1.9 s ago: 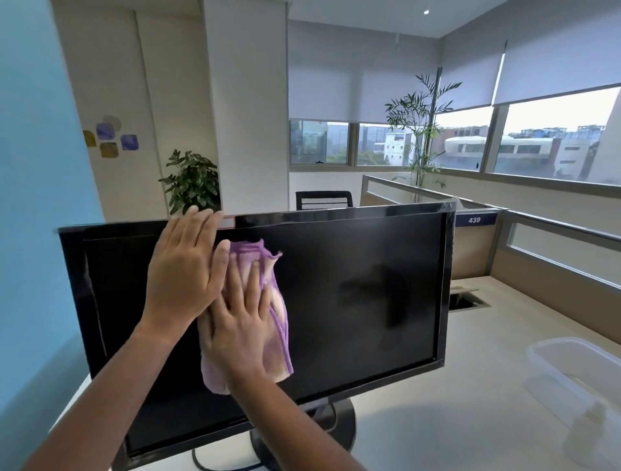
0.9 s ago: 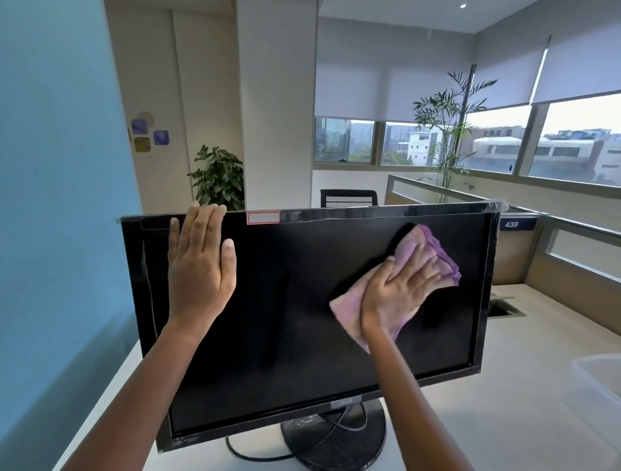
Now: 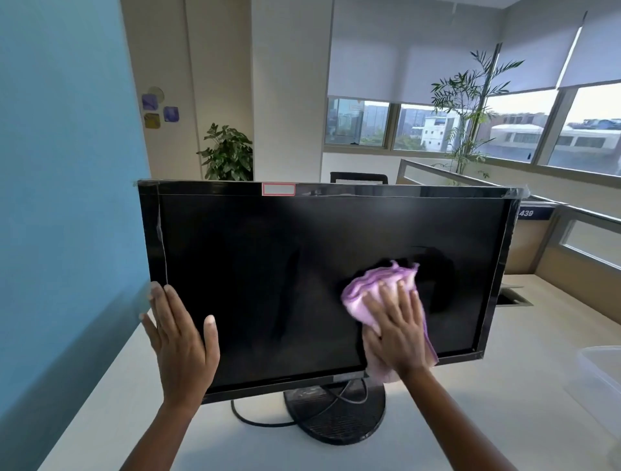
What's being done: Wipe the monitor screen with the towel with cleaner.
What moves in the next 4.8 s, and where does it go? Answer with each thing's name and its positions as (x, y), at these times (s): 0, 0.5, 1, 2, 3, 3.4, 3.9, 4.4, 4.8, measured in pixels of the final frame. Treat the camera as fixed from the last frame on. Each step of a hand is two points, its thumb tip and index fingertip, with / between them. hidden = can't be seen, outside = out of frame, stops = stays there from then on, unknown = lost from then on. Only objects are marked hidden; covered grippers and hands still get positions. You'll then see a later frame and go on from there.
purple patterned towel: (390, 317) (400, 357) (305, 385) (338, 383) (237, 301) (222, 271) (242, 359) (248, 380) (325, 378)
left hand: (207, 313)/(168, 286) (203, 338)/(165, 314) (183, 349)/(151, 323) (169, 361)/(154, 321) (130, 336)/(151, 300) (122, 312)/(156, 285) (128, 312)/(151, 287) (139, 316)/(151, 289) (145, 314)/(150, 288)
right hand: (368, 319)/(364, 285) (409, 331)/(439, 328) (293, 369)/(330, 345) (341, 353)/(374, 338) (222, 299)/(225, 259) (190, 280)/(185, 236) (218, 380)/(188, 362) (217, 416)/(194, 386) (302, 408)/(279, 381)

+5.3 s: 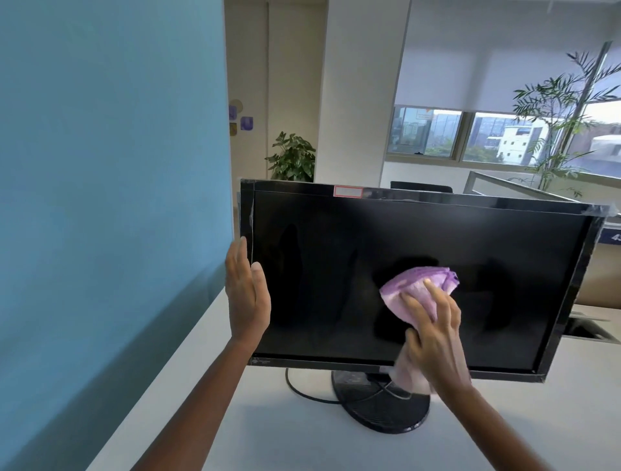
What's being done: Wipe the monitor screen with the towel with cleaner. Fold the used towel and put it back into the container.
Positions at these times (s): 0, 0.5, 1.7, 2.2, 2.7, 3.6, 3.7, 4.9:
purple patterned towel: (423, 325) (310, 261) (522, 322) (532, 378) (507, 390) (466, 400) (475, 438) outside
left hand: (256, 261)/(244, 236) (279, 235)/(262, 209) (359, 255)/(332, 227) (557, 400)/(544, 356) (494, 355)/(488, 362) (429, 364)/(437, 375) (425, 411)/(439, 422) (406, 458)/(368, 408)
right hand: (419, 322)/(408, 293) (284, 254)/(289, 217) (539, 297)/(549, 269) (522, 336)/(489, 342) (534, 347)/(491, 354) (539, 400)/(531, 395) (542, 444)/(528, 440) (480, 454)/(489, 444)

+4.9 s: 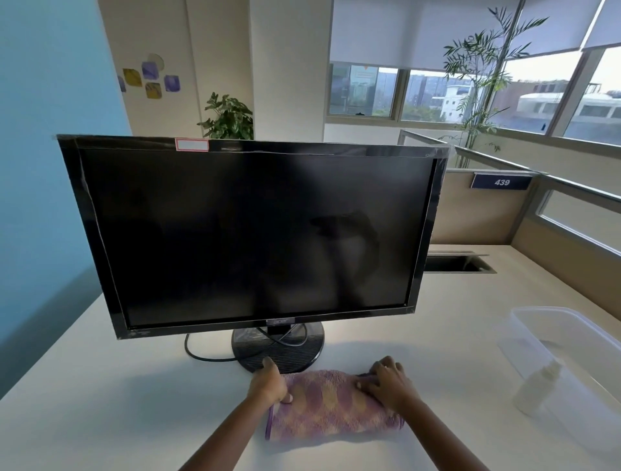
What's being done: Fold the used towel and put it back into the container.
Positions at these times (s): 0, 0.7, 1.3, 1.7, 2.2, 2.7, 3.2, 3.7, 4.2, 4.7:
purple patterned towel: (332, 404) (337, 349) (377, 320) (388, 308) (454, 344) (552, 332) outside (601, 365) (602, 374) (584, 378)
left hand: (293, 396)/(264, 360) (324, 320)/(307, 313) (357, 276)/(355, 265) (377, 249)/(383, 244) (412, 252)/(417, 263) (488, 259)/(490, 268) (557, 281)/(549, 280) (544, 317)/(533, 312) (541, 320)/(536, 312) (549, 367)/(532, 348)
right hand: (356, 380)/(369, 370) (361, 351)/(363, 321) (371, 272)/(368, 266) (386, 311)/(381, 295) (440, 344)/(435, 320) (542, 326)/(539, 316) (618, 334)/(612, 335) (604, 372)/(605, 365) (616, 380)/(597, 345) (595, 421)/(566, 373)

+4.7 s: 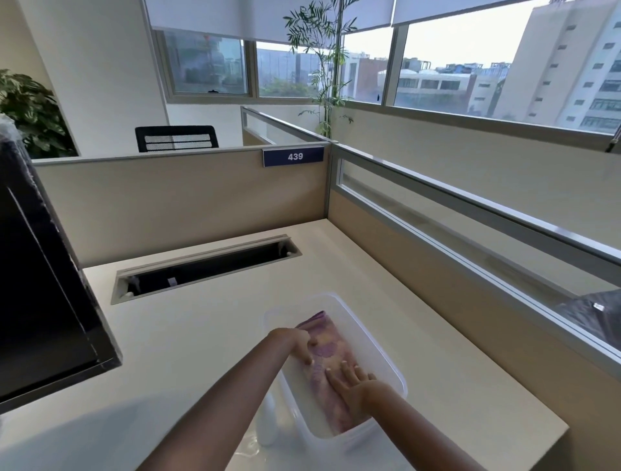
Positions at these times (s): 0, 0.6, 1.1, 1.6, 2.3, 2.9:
small white spray bottle: (266, 419) (266, 419) (265, 417) (255, 341) (293, 307) (276, 326)
left hand: (312, 363)/(309, 340) (271, 313)/(282, 301) (242, 373)/(255, 365) (260, 369)/(257, 338) (277, 332)/(261, 297) (277, 339)/(261, 308)
right hand: (338, 418)/(325, 365) (273, 363)/(271, 338) (243, 396)/(247, 387) (235, 320)/(236, 309) (277, 324)/(290, 303) (279, 343)/(281, 329)

